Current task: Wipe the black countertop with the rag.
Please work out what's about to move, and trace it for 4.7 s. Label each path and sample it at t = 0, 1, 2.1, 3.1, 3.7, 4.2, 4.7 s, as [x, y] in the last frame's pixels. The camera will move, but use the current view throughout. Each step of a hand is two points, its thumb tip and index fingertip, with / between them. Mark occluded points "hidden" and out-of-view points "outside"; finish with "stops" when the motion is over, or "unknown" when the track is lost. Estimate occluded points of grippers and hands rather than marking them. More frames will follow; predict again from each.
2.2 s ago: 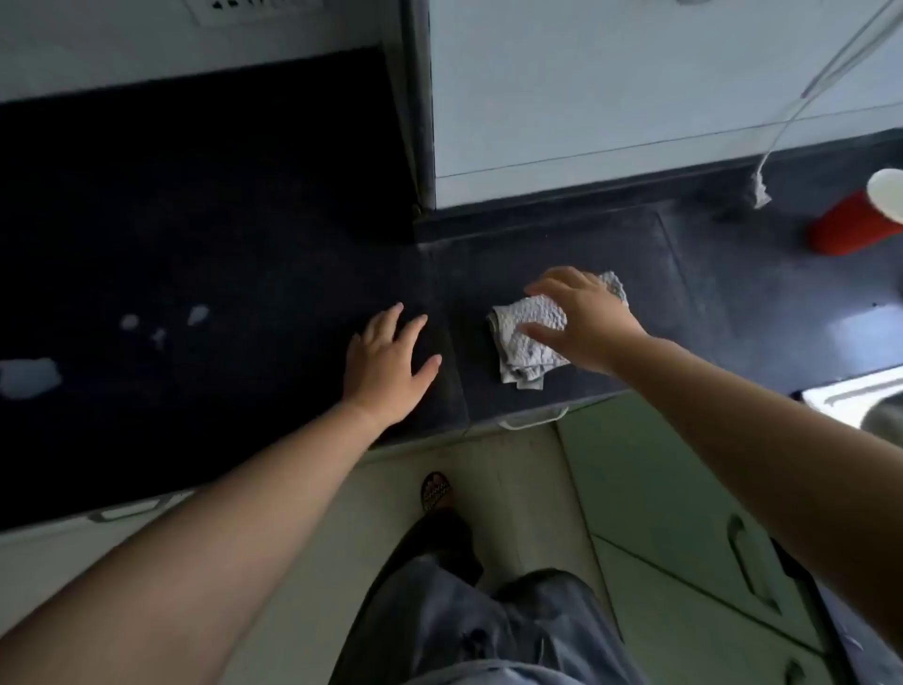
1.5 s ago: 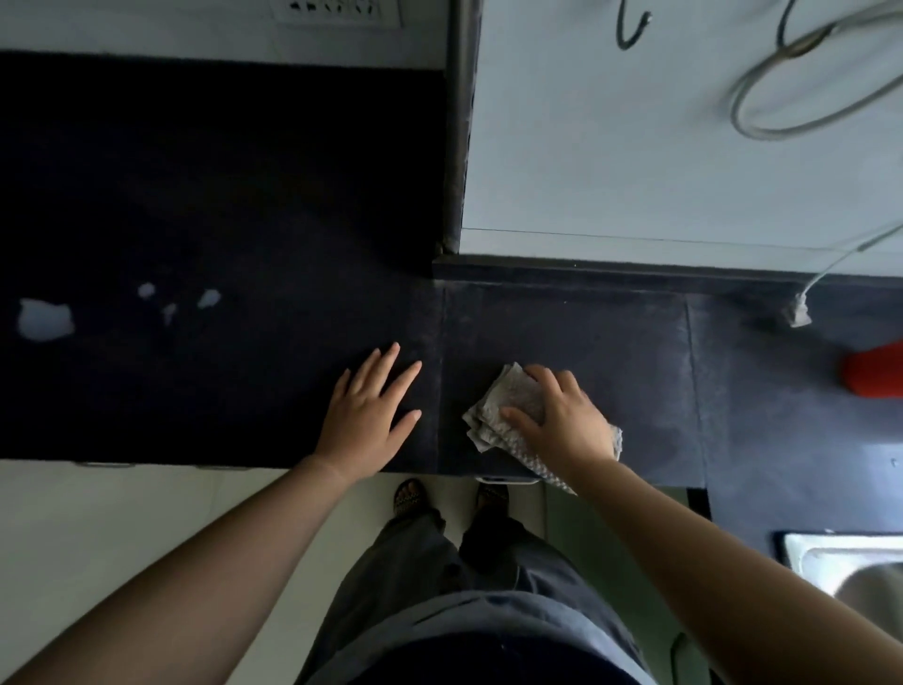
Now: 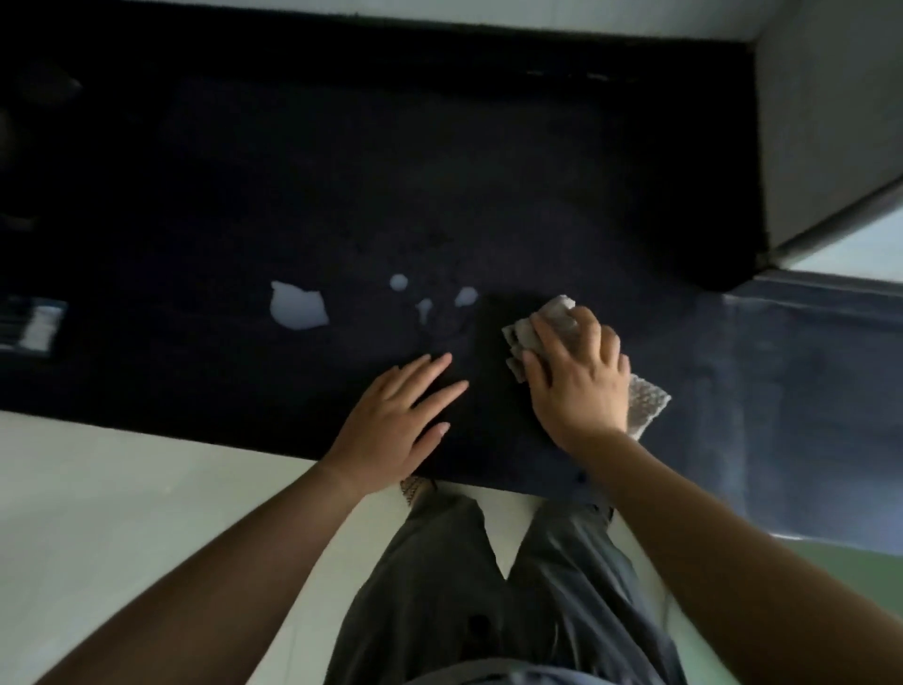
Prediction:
grey textured rag: [578, 367] [539, 353] [477, 324] [404, 284] [365, 295] [289, 276] [284, 315]
left hand: [444, 421]/[459, 380] [441, 421]/[459, 379] [365, 408]/[383, 368] [240, 317]/[245, 276] [209, 325]/[219, 286] [208, 327]/[218, 288] [200, 331]/[214, 290]
right hand: [528, 354]/[539, 318] [497, 346]/[496, 316] [452, 294]/[477, 279] [396, 242]/[427, 242] [346, 262]/[375, 250] [290, 234]/[313, 213] [276, 317]/[304, 269]

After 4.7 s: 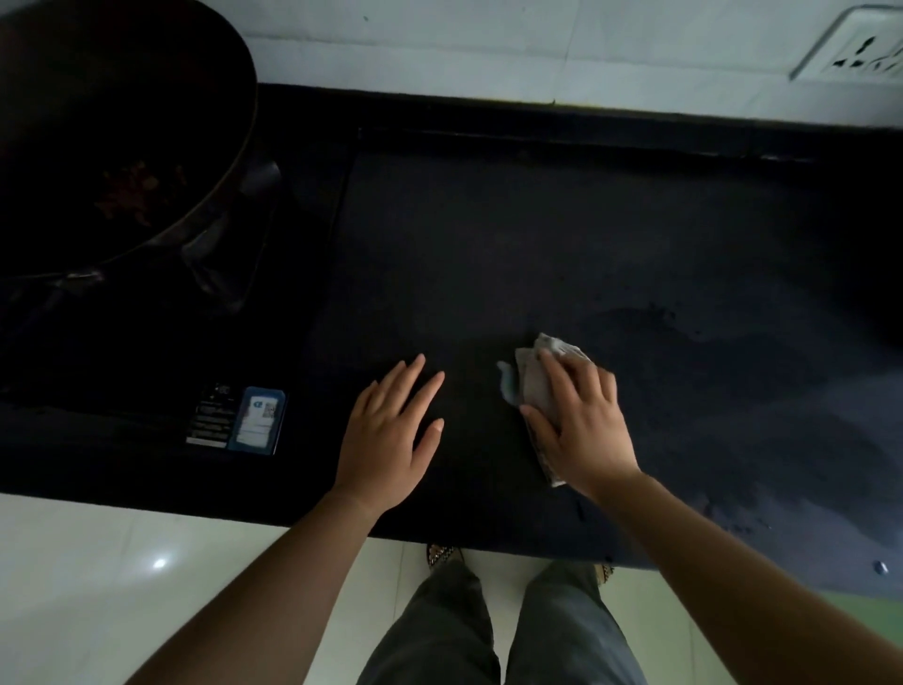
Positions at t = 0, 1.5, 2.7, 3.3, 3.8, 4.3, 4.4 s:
grey textured rag: [553, 404] [513, 437] [501, 423] [525, 445] [496, 406] [653, 426] [643, 446]
left hand: [437, 419]/[437, 373] [409, 431]/[399, 381] [341, 421]/[341, 379] [364, 450]/[356, 405] [370, 448]/[357, 403] [553, 450]/[552, 404] [552, 450]/[553, 407]
right hand: [523, 403]/[542, 351] [480, 438]/[488, 409] [473, 422]/[482, 391] [495, 446]/[509, 409] [463, 400]/[479, 373] [628, 402]/[650, 387] [614, 426]/[632, 410]

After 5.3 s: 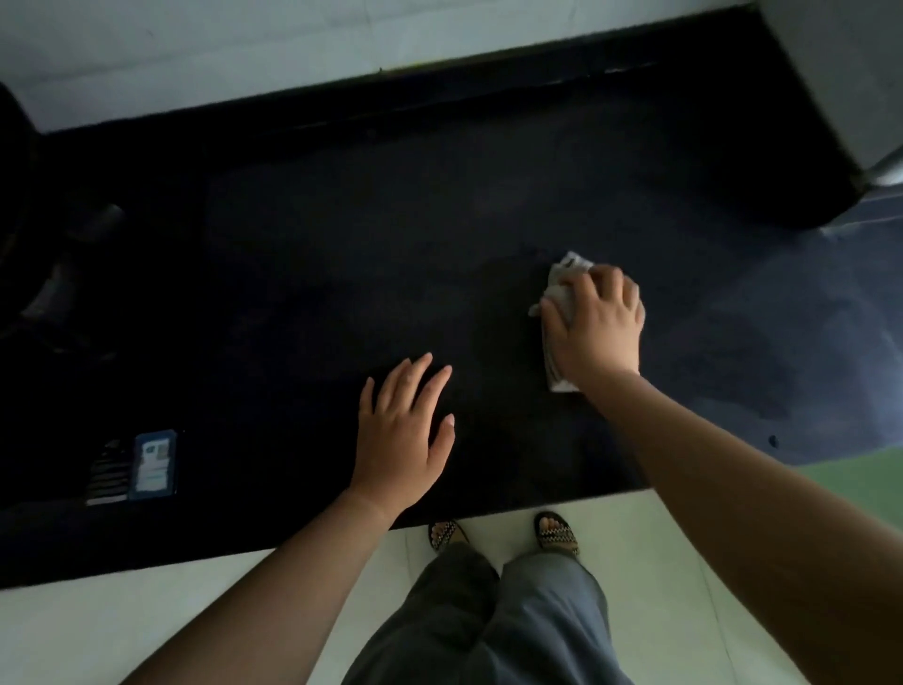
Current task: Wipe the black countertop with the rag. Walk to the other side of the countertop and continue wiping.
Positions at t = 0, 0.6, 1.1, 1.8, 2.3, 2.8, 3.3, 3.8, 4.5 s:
grey textured rag: [573, 319] [565, 318] [588, 405] outside outside outside outside outside outside
left hand: [448, 415]/[445, 370] [447, 413]/[445, 368] [474, 451]/[451, 409] outside outside outside outside outside outside
right hand: [546, 299]/[566, 279] [535, 317]/[544, 290] [560, 410]/[560, 378] [546, 617]/[545, 652] outside outside outside outside outside

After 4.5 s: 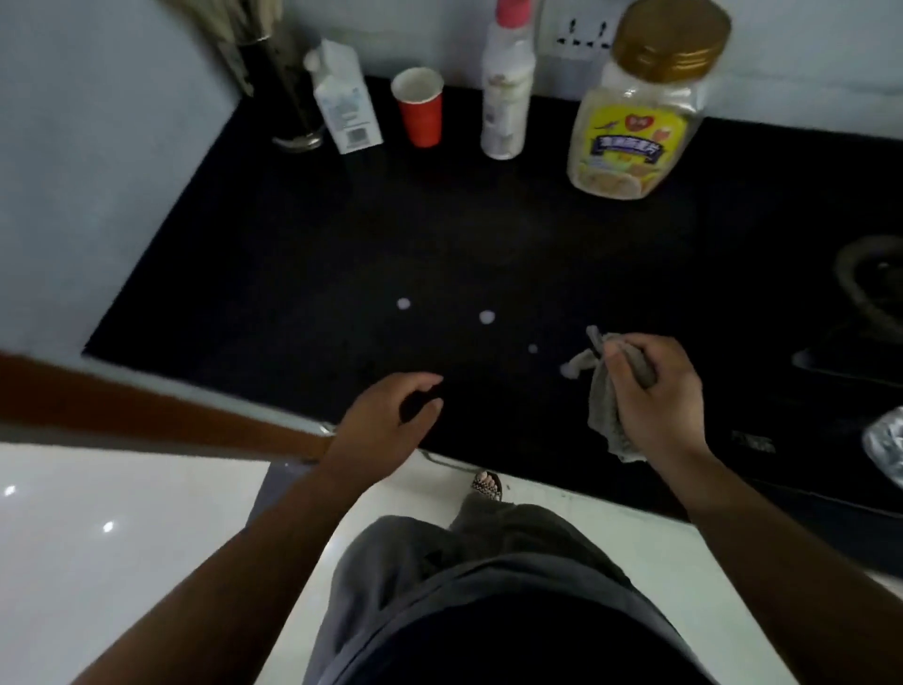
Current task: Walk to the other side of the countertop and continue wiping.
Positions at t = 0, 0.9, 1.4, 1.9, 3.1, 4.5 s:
grey textured rag: [612, 391] [577, 348] [549, 335] [557, 320] [434, 337] [442, 255]
left hand: [437, 400]/[441, 379] [455, 402]/[472, 363] [454, 400]/[473, 360] [455, 401]/[474, 357] [339, 298]/[355, 268] [345, 295]/[351, 265]
right hand: [612, 348]/[609, 346] [552, 336]/[568, 327] [524, 328]/[533, 314] [537, 304]/[553, 295] [417, 326]/[435, 321] [420, 244]/[435, 238]

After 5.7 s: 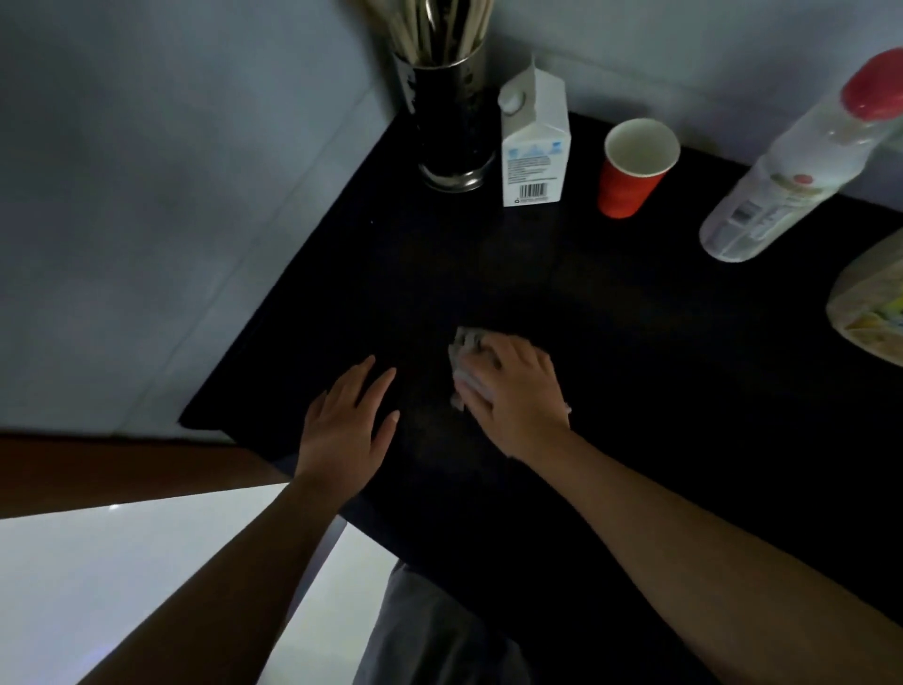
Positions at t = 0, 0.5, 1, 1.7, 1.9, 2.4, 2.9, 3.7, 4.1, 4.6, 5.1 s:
grey textured rag: [487, 374] [536, 387] [545, 543] [461, 454] [407, 463] [461, 326] [506, 290] [469, 420] [508, 468] [508, 500] outside
left hand: [395, 411]/[387, 371] [367, 450]/[377, 402] [350, 464]/[370, 416] [338, 464]/[364, 420] [337, 440]/[353, 398] [385, 340]/[399, 309] [384, 339]/[400, 308] [382, 412]/[404, 378] [358, 437]/[386, 399] [354, 438]/[383, 401] [383, 537]/[424, 501]
right hand: [465, 384]/[466, 364] [512, 379]/[526, 365] [529, 525]/[555, 511] [444, 436]/[465, 424] [390, 453]/[413, 439] [443, 312]/[462, 296] [483, 274]/[501, 260] [443, 421]/[457, 408] [486, 449]/[510, 441] [490, 474]/[520, 468] outside/[489, 670]

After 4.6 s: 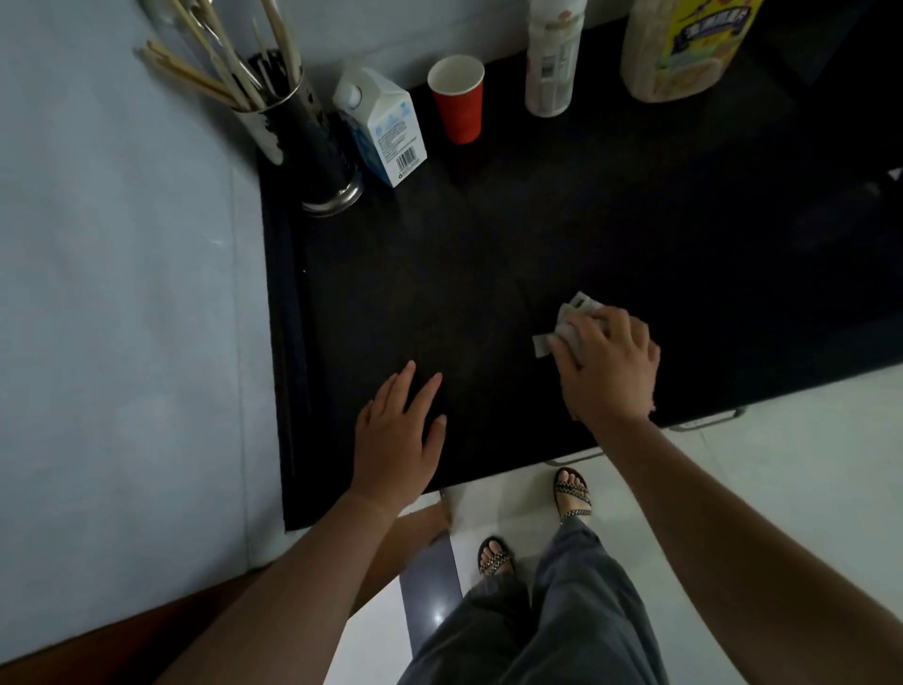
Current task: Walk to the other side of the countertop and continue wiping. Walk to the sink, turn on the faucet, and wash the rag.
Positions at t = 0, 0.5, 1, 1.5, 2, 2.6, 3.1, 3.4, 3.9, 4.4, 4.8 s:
grey textured rag: [584, 345] [708, 488] outside outside outside hidden hidden hidden hidden hidden hidden
left hand: [441, 414]/[435, 372] [539, 425]/[539, 382] outside outside outside outside outside unknown
right hand: [557, 338]/[570, 321] [706, 440]/[690, 428] outside outside unknown

